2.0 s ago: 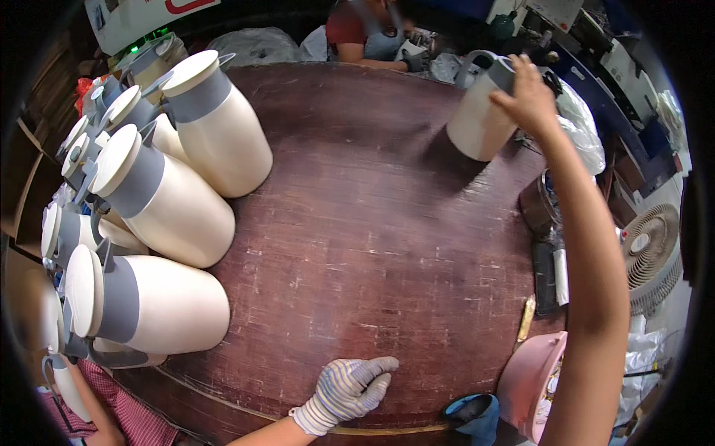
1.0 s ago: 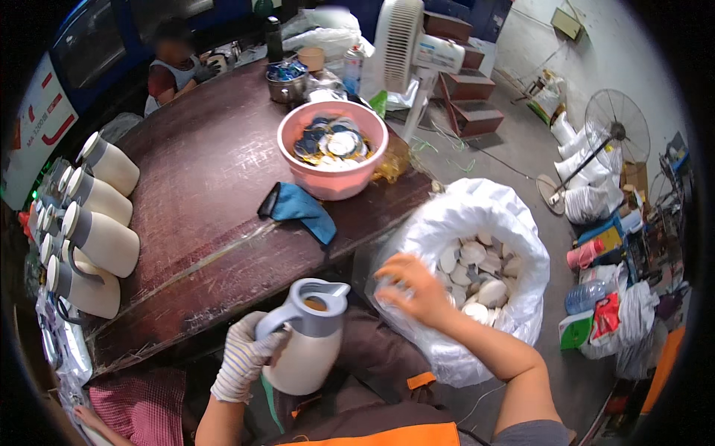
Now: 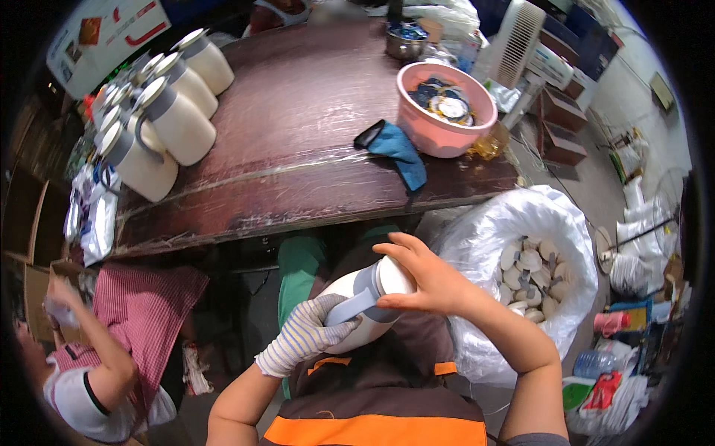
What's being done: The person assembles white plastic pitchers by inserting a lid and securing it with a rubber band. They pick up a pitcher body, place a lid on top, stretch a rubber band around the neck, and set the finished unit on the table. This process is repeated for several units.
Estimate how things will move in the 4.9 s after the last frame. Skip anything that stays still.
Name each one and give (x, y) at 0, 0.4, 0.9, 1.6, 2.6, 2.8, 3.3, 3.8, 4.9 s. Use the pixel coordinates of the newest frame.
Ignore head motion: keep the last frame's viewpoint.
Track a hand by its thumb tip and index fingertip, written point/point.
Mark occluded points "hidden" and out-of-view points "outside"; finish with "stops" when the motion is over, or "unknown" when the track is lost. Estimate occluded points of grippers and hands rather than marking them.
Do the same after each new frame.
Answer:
white pitcher with grey handle: (357, 309) (347, 319) (329, 332) (328, 335) (352, 266) (353, 262) (349, 263) (345, 269) (340, 271)
white lid with grey lever: (394, 279) (385, 302) (368, 324) (360, 326) (339, 216) (340, 212) (335, 208) (339, 209) (335, 204)
round tag with yellow band: hidden hidden hidden hidden hidden (440, 108) (458, 93) (375, 252) (327, 252)
left hand: (359, 323)/(358, 310) (340, 317)/(343, 296) (350, 270)/(349, 264) (335, 294)/(336, 286) (347, 272)/(356, 274) (348, 265)/(357, 269) (345, 256)/(353, 260) (324, 258)/(336, 257) (322, 259)/(325, 243)
right hand: (384, 306)/(380, 244) (375, 327)/(363, 287) (370, 348)/(348, 321) (361, 368)/(337, 328) (451, 112)/(453, 102) (449, 114)/(448, 99) (464, 83)/(467, 81) (380, 238)/(378, 239) (339, 260)/(323, 230)

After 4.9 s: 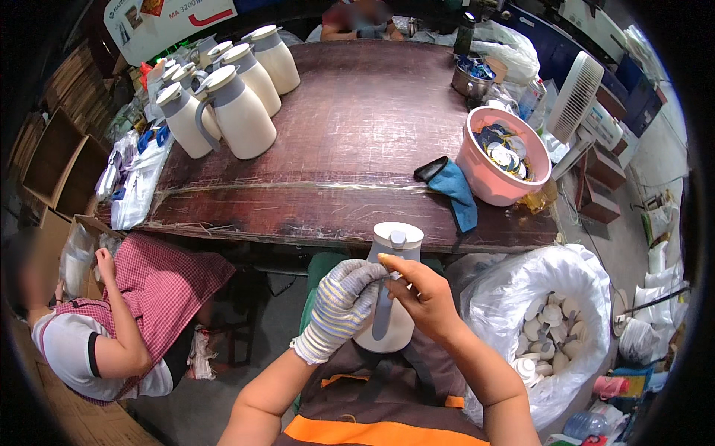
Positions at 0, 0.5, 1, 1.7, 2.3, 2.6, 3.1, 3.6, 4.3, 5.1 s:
white pitcher with grey handle: (389, 299) (381, 310) (373, 316) (366, 319) (367, 319) (361, 319) (365, 321) (282, 250) (175, 156) (175, 156)
white lid with grey lever: (398, 234) (394, 250) (382, 261) (370, 269) (363, 274) (355, 270) (363, 275) (232, 204) (156, 122) (156, 122)
round tag with yellow band: (380, 279) (428, 259) (390, 313) (383, 331) (381, 321) (372, 345) (363, 336) (264, 269) (192, 163) hidden
left hand: (373, 284)/(381, 270) (364, 284)/(352, 262) (363, 291)/(352, 272) (339, 279)/(339, 272) (345, 307)/(333, 284) (333, 300)/(325, 280) (346, 305)/(339, 289) (222, 258)/(210, 233) (247, 217)/(232, 209) (233, 192)/(221, 188)
right hand: (390, 288)/(382, 257) (434, 253)/(434, 250) (400, 312)/(400, 312) (395, 335)/(399, 333) (394, 322)/(394, 322) (383, 350)/(389, 347) (377, 348)/(381, 341) (405, 330)/(402, 308) (414, 337)/(411, 328) (421, 319)/(415, 331)

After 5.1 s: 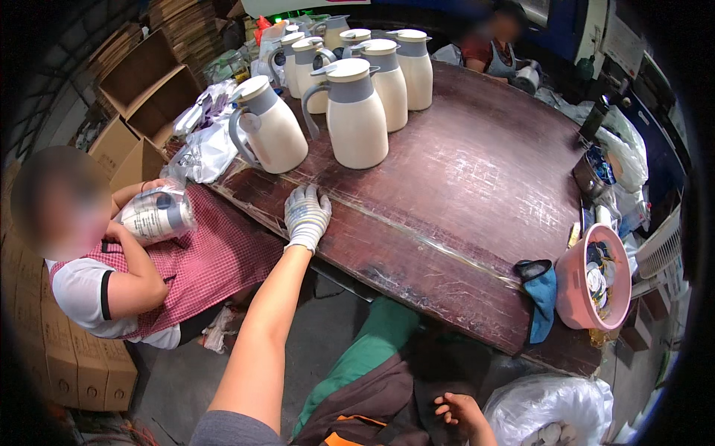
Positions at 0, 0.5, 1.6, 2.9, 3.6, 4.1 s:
white pitcher with grey handle: hidden (544, 79) (544, 79) (455, 408) (463, 412) (456, 424)
left hand: (324, 196)/(312, 186) (427, 202)/(419, 180) (449, 271)/(448, 248) (474, 341)/(478, 340) (450, 398)/(451, 385) (426, 433)/(437, 417)
right hand: (449, 394)/(438, 403) (445, 396)/(432, 401) (505, 263)/(504, 247) (509, 380)/(502, 379) (534, 432)/(554, 420) (514, 415)/(502, 403)

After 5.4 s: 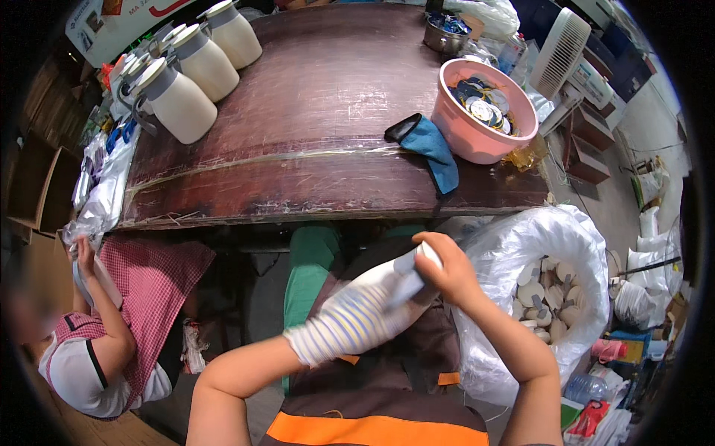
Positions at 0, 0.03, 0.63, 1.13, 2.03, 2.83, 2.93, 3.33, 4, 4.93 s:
white pitcher with grey handle: (380, 292) (379, 293) (349, 330) (388, 288) (369, 257) (361, 266) (360, 265) (362, 266) (364, 273) (357, 305)
white lid with grey lever: (429, 256) (432, 252) (376, 346) (429, 236) (368, 193) (361, 204) (361, 204) (365, 203) (368, 205) (373, 249)
round tag with yellow band: hidden hidden hidden hidden (505, 125) (401, 230) (382, 248) (347, 256) (347, 250) (377, 296)
left hand: (403, 298)/(398, 275) (406, 308)/(400, 285) (385, 268)/(385, 261) (384, 310)/(381, 307) (327, 243)/(367, 257) (326, 261)/(345, 263) (331, 263)/(346, 263) (342, 260)/(346, 255) (354, 267)/(344, 238) (346, 280)/(336, 259)
right hand: (415, 268)/(416, 245) (418, 259)/(421, 240) (376, 388)/(346, 351) (434, 240)/(427, 197) (512, 101)/(507, 105) (453, 228)/(439, 228) (424, 255)/(413, 257) (383, 283)/(377, 279) (363, 256)/(360, 241) (391, 296)/(386, 293)

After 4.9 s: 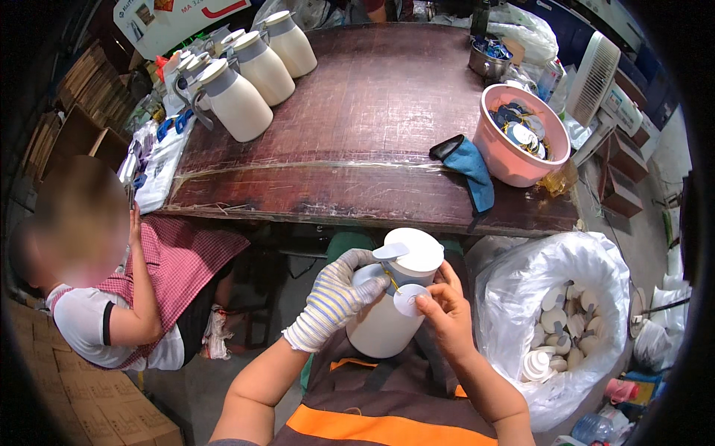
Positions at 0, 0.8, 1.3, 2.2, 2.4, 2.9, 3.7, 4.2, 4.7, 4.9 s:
white pitcher with grey handle: (391, 301) (347, 283) (223, 154) (196, 139) stops
white lid with grey lever: (412, 249) (329, 231) (183, 128) (168, 111) stops
round tag with yellow band: (410, 299) (299, 284) hidden hidden hidden hidden hidden hidden hidden hidden
left hand: (383, 280)/(377, 261) (314, 274)/(305, 248) (236, 177)/(225, 171) (266, 162)/(248, 157) (260, 156)/(246, 154) (322, 162)/(314, 157) (323, 166)/(326, 160) (331, 160)/(326, 165) stops
right hand: (422, 300)/(419, 297) (420, 316)/(417, 312) (408, 320)/(406, 315) (432, 204)/(432, 201) (431, 203)/(431, 202) (431, 200)/(431, 196) (431, 191)/(431, 188) stops

